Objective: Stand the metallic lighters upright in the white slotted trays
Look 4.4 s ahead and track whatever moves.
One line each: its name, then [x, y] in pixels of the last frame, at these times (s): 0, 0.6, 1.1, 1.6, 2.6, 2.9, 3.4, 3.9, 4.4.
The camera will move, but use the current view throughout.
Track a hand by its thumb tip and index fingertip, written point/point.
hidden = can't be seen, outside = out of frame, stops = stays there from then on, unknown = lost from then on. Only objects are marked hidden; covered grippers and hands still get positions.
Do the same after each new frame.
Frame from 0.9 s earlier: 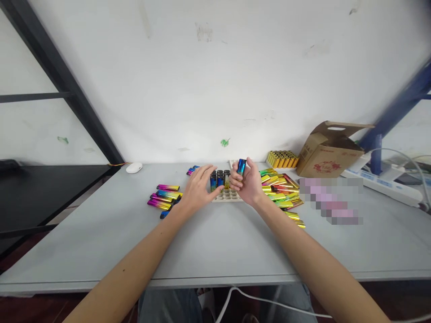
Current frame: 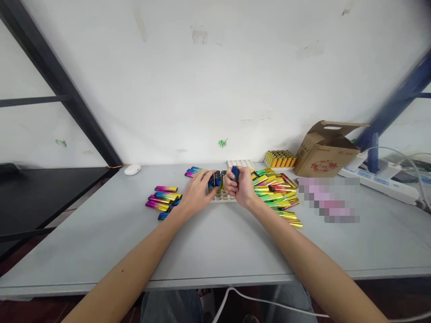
blue-gold metallic lighter: [235, 173] [235, 174] [224, 181] stops
magenta-gold metallic lighter: hidden hidden hidden hidden [195, 183] [196, 184] [196, 185] [198, 175] [210, 172]
left hand: [216, 187]/[218, 172] [216, 186]/[218, 173] [215, 186]/[218, 172] [213, 182]/[212, 169] [199, 183]/[198, 177] [199, 184]/[196, 181] [197, 186]/[196, 182] [195, 178]/[197, 177] [209, 177]/[209, 167]
right hand: [234, 168]/[234, 176] [235, 162]/[229, 168] [224, 179]/[223, 176] [229, 181]/[226, 180] [226, 183]/[222, 173] [226, 182]/[222, 174] [224, 182]/[221, 173] [224, 181]/[221, 173] [221, 178]/[221, 160]

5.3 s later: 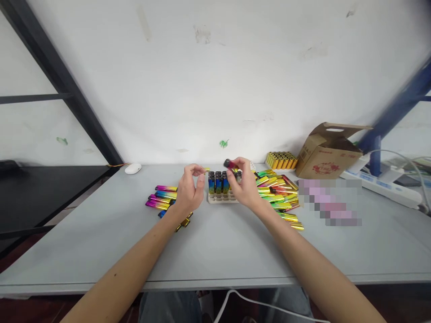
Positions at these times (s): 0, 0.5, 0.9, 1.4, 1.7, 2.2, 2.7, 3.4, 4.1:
magenta-gold metallic lighter: [233, 167] [246, 164] [244, 171] [246, 170] [243, 171] [241, 173] [241, 171] [233, 182] [232, 183]
left hand: [202, 177]/[201, 169] [207, 178]/[205, 166] [210, 179]/[211, 169] [212, 180]/[213, 171] [213, 181]/[214, 171] [213, 180]/[214, 172] [213, 181]/[215, 173] [214, 182]/[215, 173] [202, 174]/[201, 167]
right hand: [229, 172]/[231, 164] [243, 167]/[244, 168] [249, 158]/[246, 171] [247, 160]/[247, 175] [243, 163]/[243, 174] [241, 166]/[240, 175] [242, 160]/[237, 167] [235, 181]/[232, 178] [233, 181]/[230, 170]

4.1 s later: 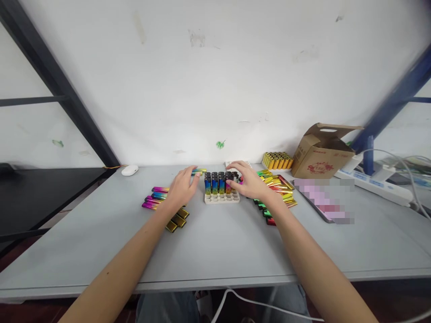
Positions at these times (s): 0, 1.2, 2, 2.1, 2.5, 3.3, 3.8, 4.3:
blue-gold metallic lighter: hidden [194, 179] [206, 178] [209, 181] [229, 167] [247, 166] [247, 168] [243, 170]
left hand: [198, 175]/[198, 168] [190, 183]/[191, 176] [208, 180]/[203, 171] [212, 184]/[207, 174] [205, 178]/[204, 167] [214, 186]/[213, 174] stops
right hand: [230, 182]/[226, 171] [227, 176]/[224, 174] [210, 194]/[206, 180] [210, 194]/[206, 186] [223, 177]/[222, 168] [250, 156]/[249, 171] [247, 159]/[248, 172] [242, 161]/[243, 173]

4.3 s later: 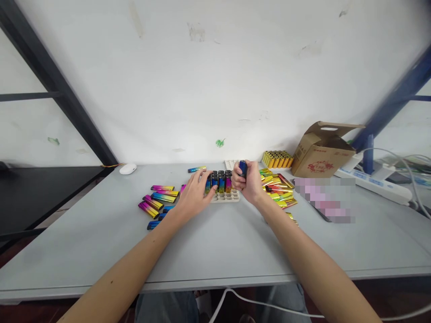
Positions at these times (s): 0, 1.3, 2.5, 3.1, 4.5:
blue-gold metallic lighter: [243, 169] [236, 175] [235, 179] [235, 181] hidden
blue-gold metallic lighter: [195, 170] [195, 170] [195, 170] [198, 168] [220, 181]
left hand: [214, 186]/[213, 172] [213, 187]/[212, 172] [216, 189]/[214, 172] [195, 176]/[195, 171] [220, 182]/[221, 177]
right hand: [242, 160]/[243, 171] [235, 174]/[231, 170] [235, 178]/[232, 171] [235, 176]/[232, 173] [219, 190]/[216, 178]

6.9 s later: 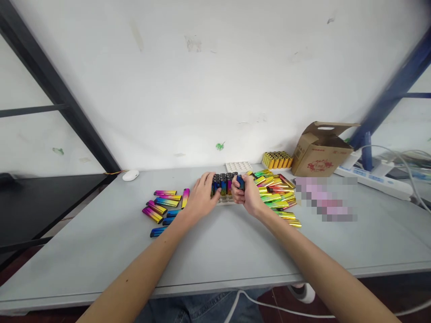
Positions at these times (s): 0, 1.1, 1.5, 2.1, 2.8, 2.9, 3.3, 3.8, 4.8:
blue-gold metallic lighter: [240, 182] [236, 176] [213, 192] [214, 192] [213, 192] [213, 192] [214, 190] [208, 193] [209, 189]
magenta-gold metallic lighter: [185, 198] [185, 198] [185, 198] [188, 192] [196, 182] [195, 182] [197, 184] [196, 183] [225, 180]
left hand: [218, 188]/[217, 174] [210, 174]/[214, 173] [195, 171]/[198, 173] [194, 190]/[188, 191] [198, 177]/[198, 174] [199, 178]/[199, 175] [200, 184]/[199, 180] [200, 188]/[199, 190] [216, 188]/[214, 182]
right hand: [239, 177]/[239, 184] [234, 176]/[227, 173] [214, 197]/[210, 191] [214, 196]/[213, 190] [214, 195]/[210, 189] [213, 195]/[209, 189] [215, 194]/[209, 187] [212, 194]/[206, 188] [222, 180]/[217, 179]

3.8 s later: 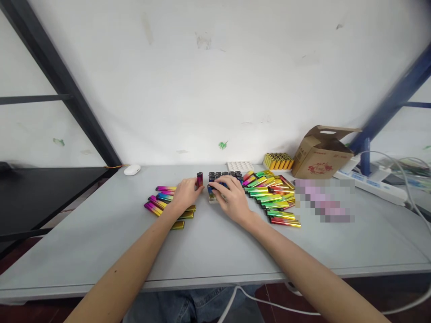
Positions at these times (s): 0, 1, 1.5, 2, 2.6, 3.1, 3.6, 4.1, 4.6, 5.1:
magenta-gold metallic lighter: [200, 180] [234, 177] [253, 171] [234, 187] [237, 187] [235, 184] [240, 183] [238, 187] [238, 184] [237, 189]
left hand: [202, 185]/[200, 187] [219, 186]/[218, 180] [217, 187]/[214, 175] [216, 188]/[215, 176] [215, 191]/[216, 175] [211, 192]/[209, 171] [215, 192]/[215, 171] stops
right hand: [215, 191]/[209, 185] [226, 178]/[221, 177] [243, 170]/[242, 170] [234, 170]/[228, 185] [234, 173]/[229, 184] [232, 172]/[223, 177] [235, 171]/[234, 186] [232, 180]/[233, 189] [237, 172]/[230, 184] [232, 174]/[225, 183]

